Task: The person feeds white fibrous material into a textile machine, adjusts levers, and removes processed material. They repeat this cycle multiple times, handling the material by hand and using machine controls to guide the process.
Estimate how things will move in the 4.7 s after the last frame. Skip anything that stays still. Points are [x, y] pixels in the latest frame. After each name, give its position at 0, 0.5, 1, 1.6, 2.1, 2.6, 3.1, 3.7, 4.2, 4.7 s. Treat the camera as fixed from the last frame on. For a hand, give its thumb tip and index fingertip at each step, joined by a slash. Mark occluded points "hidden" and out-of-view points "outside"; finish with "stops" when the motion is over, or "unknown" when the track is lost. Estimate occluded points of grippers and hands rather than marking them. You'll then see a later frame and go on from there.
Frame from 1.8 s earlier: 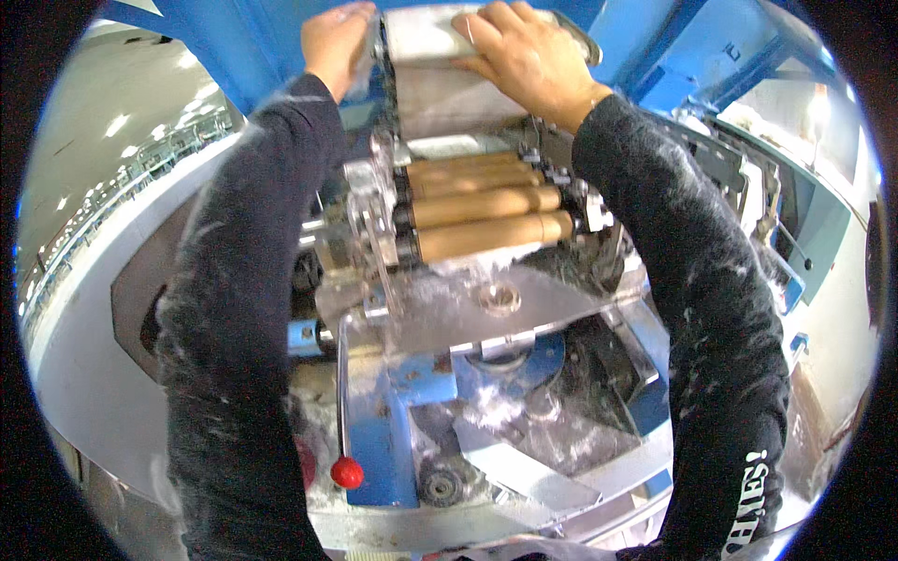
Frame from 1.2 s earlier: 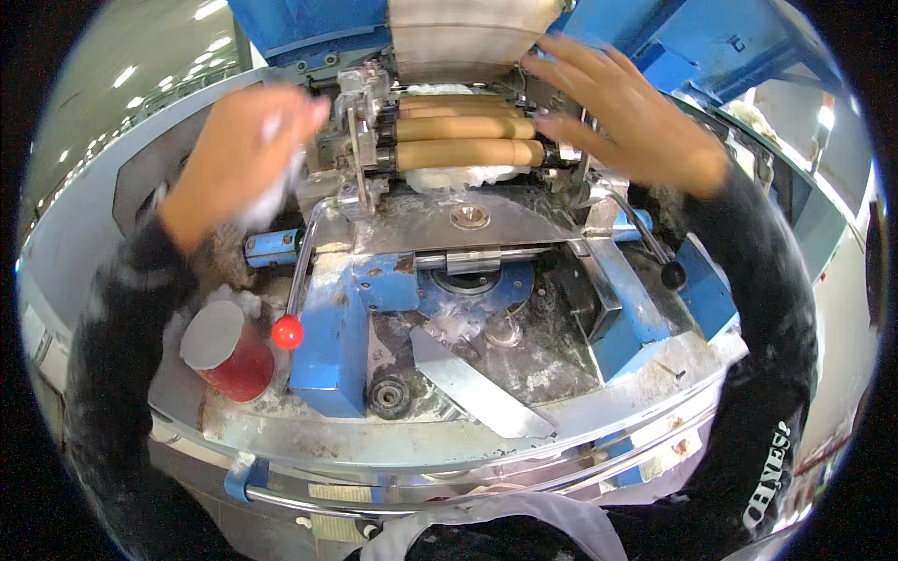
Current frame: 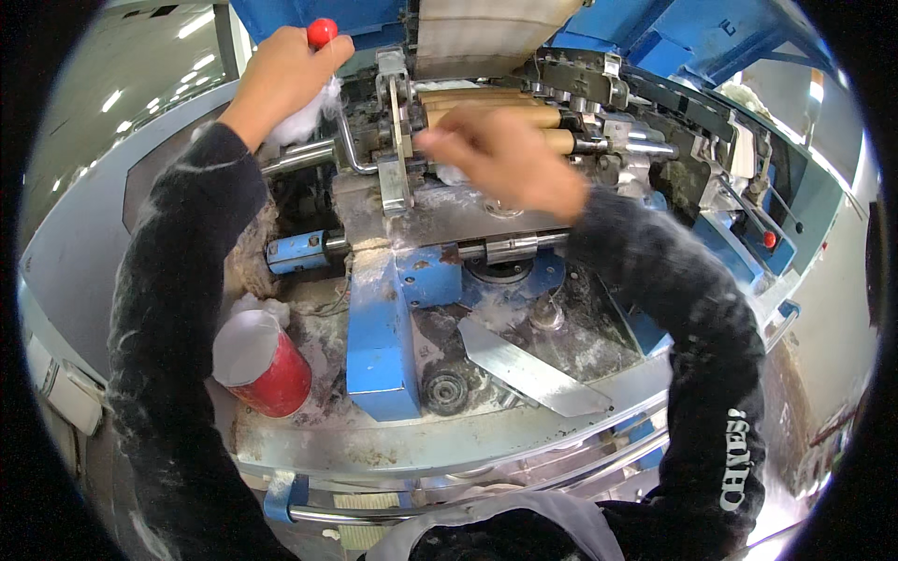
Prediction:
lever with red ball knob: [323, 34] [301, 106] [373, 349] stops
tan rubber roller: [540, 142] [540, 142] [484, 138] [723, 253] [692, 277] hidden hidden [705, 289] stops
large wad of white fiber: [452, 174] [452, 174] [452, 174] [529, 148] [505, 154] [492, 151] [497, 152] [487, 168] [505, 161] [507, 157]
small tuft of white fiber: [306, 118] [290, 209] hidden hidden hidden hidden hidden hidden hidden hidden
left hand: [348, 44]/[311, 73] [352, 118]/[295, 151] [345, 336]/[318, 315] [482, 157]/[527, 148] [490, 135]/[507, 126] [489, 128]/[512, 111] [499, 129]/[519, 106] [528, 156]/[523, 153] [517, 144]/[531, 137] [513, 140]/[517, 134]
right hand: [443, 140]/[455, 133] [484, 205]/[461, 184] [539, 147]/[513, 110] [733, 289]/[739, 252] [699, 292]/[700, 271] [546, 167]/[531, 147] [527, 132]/[530, 123] [661, 251]/[653, 212] [738, 338]/[741, 325] [728, 342]/[730, 330]

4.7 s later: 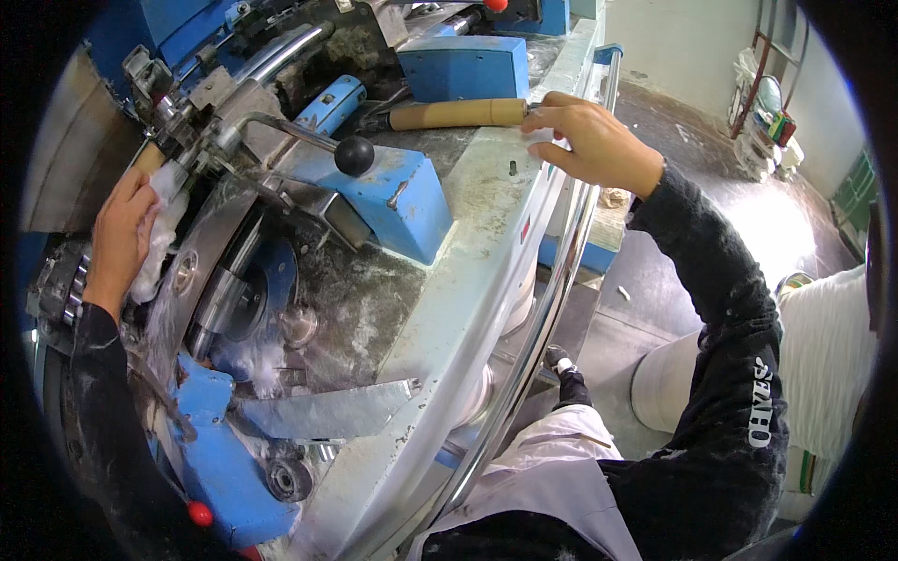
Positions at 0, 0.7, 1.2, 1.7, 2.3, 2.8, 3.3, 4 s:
large wad of white fiber: [163, 224] [145, 240] [111, 295] hidden hidden hidden hidden [141, 247]
left hand: [151, 208]/[147, 202] [124, 235]/[118, 233] [100, 300]/[90, 291] [123, 275]/[107, 259] [133, 249]/[118, 239] [125, 280]/[106, 267] [130, 299]/[115, 290] [129, 257]/[117, 249]
right hand: [540, 146]/[533, 129] [584, 44]/[583, 45] [526, 45]/[520, 37] [561, 24]/[557, 21] [557, 28]/[546, 22] [545, 36]/[538, 28] outside outside

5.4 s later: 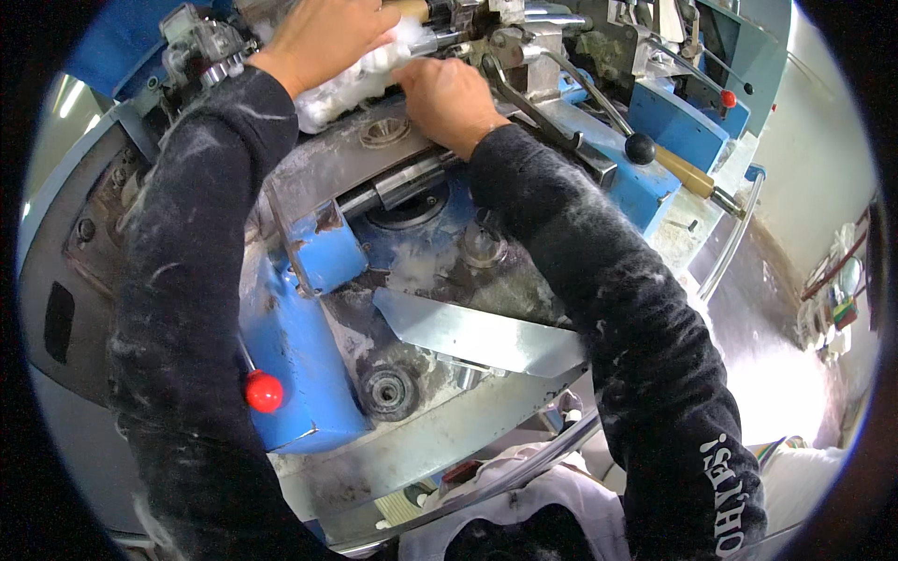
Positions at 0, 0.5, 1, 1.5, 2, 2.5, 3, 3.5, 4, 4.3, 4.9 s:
left hand: [386, 39]/[377, 24] [390, 35]/[382, 18] [377, 60]/[398, 51] [377, 60]/[380, 48] [377, 55]/[383, 40] [379, 51]/[381, 36] [379, 45]/[368, 44] [373, 49]/[369, 39] [371, 38]/[367, 35] stops
right hand: [403, 81]/[411, 87] [394, 76]/[403, 81] [413, 87]/[421, 90] [404, 85]/[408, 89] [416, 72]/[437, 79] [405, 83]/[410, 84] [401, 79]/[404, 81] [400, 78]/[418, 84] [414, 82]/[431, 86] [408, 74]/[423, 83] [417, 72]/[424, 77]

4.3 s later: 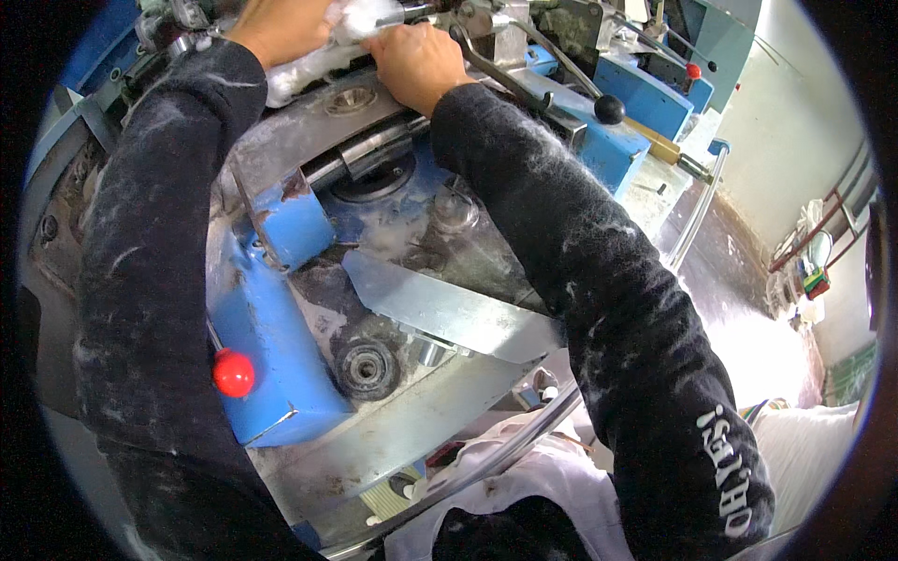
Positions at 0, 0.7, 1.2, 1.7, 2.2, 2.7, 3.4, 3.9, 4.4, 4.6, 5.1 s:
right hand: [373, 48]/[387, 57] [383, 45]/[389, 51] [367, 45]/[392, 56] [388, 46]/[404, 55] [381, 39]/[407, 53] [373, 41]/[399, 54] [378, 41]/[403, 52] [381, 43]/[407, 60] [423, 14]/[432, 42] [426, 29]/[442, 56] [391, 47]/[411, 54]

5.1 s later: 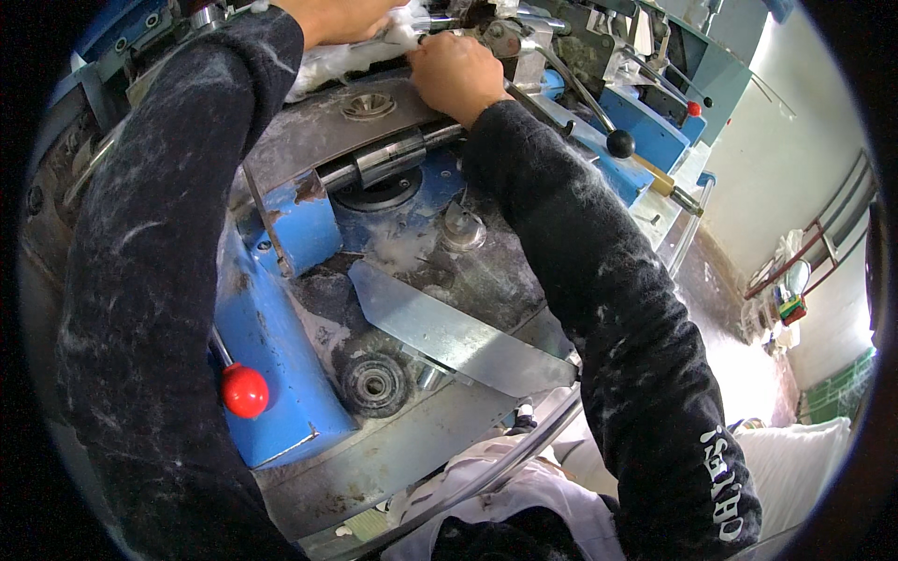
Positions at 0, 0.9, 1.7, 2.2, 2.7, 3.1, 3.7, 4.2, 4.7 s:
large wad of white fiber: [358, 50] [367, 50] [378, 42] [393, 31] [354, 38] [364, 37] outside outside hidden
left hand: [377, 20]/[367, 10] [379, 9]/[365, 3] [378, 11]/outside [368, 32]/[371, 0] [336, 21]/outside [342, 30]/[357, 4] [365, 4]/outside unknown
right hand: [412, 55]/[428, 65] [432, 54]/[447, 66] [436, 62]/[455, 82] [512, 230]/[522, 213] [639, 302]/[641, 286] [634, 304]/[641, 267] [633, 307]/[639, 267] [635, 303]/[645, 267] [433, 92]/outside

